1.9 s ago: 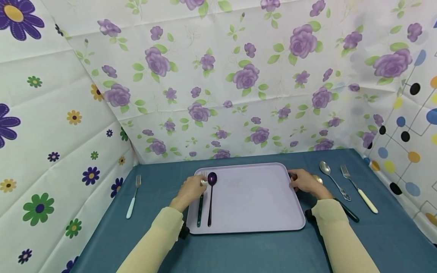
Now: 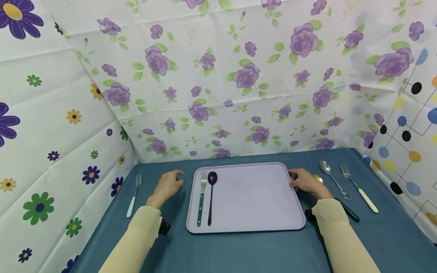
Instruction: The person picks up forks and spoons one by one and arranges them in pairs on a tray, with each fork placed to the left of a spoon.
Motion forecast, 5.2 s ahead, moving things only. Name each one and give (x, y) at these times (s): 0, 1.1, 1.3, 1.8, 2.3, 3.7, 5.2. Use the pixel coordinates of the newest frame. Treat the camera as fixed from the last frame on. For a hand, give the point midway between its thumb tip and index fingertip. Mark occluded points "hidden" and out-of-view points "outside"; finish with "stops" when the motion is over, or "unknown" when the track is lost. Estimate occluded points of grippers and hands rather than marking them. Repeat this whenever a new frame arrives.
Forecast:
left hand: (182, 176) (168, 176) (166, 176) (161, 177) (153, 179) (137, 187) (135, 189)

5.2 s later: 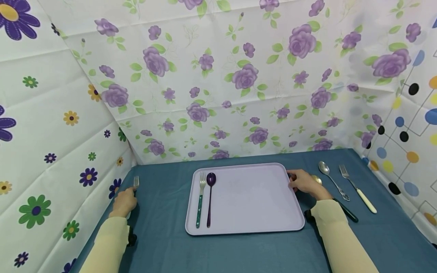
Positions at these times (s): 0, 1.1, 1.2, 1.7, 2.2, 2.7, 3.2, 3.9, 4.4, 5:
fork with light blue handle: (132, 198) (145, 191) (148, 190) (157, 187) (164, 185) (170, 185) (174, 184) (180, 184) (187, 184) (194, 185)
left hand: (134, 191) (147, 186) (149, 185) (158, 183) (166, 180) (172, 179) (175, 178) (180, 178) (186, 178) (193, 179)

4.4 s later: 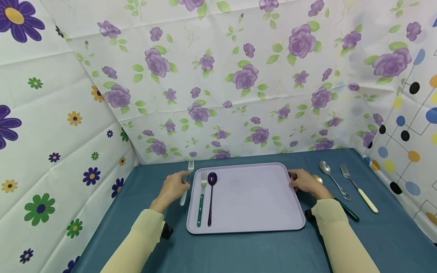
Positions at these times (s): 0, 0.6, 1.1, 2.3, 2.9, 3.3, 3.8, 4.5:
fork with light blue handle: (187, 183) (195, 183) (202, 185) (216, 191) (223, 195) (227, 198) (230, 199) (232, 199)
left hand: (187, 177) (194, 178) (203, 180) (216, 186) (223, 189) (226, 193) (229, 193) (231, 193)

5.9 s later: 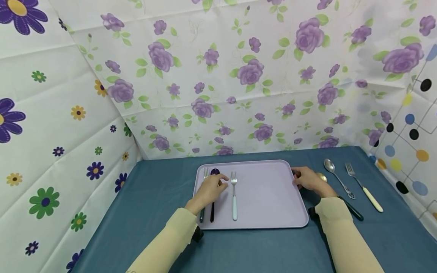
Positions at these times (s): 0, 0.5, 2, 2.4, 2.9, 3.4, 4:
left hand: (226, 181) (216, 177) (194, 176) (195, 178) stops

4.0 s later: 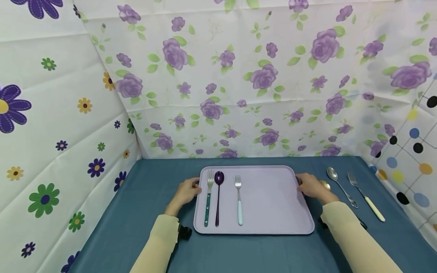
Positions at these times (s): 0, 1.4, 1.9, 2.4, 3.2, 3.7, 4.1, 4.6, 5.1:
gold spoon with dark green handle: (343, 205) (343, 205) (343, 205) (343, 205) (341, 204) (341, 204) (341, 204) (336, 198) (321, 192)

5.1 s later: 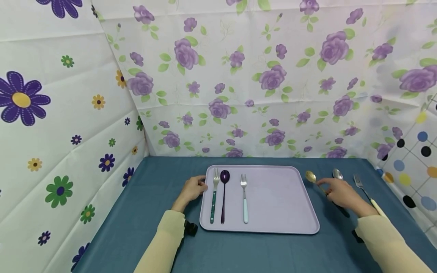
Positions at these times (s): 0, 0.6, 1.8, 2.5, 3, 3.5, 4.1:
gold spoon with dark green handle: (326, 193) (315, 190) (297, 193) (286, 192) (279, 193) (275, 193) (270, 194)
right hand: (318, 188) (306, 185) (288, 187) (279, 188) (273, 189) (269, 189) (265, 190)

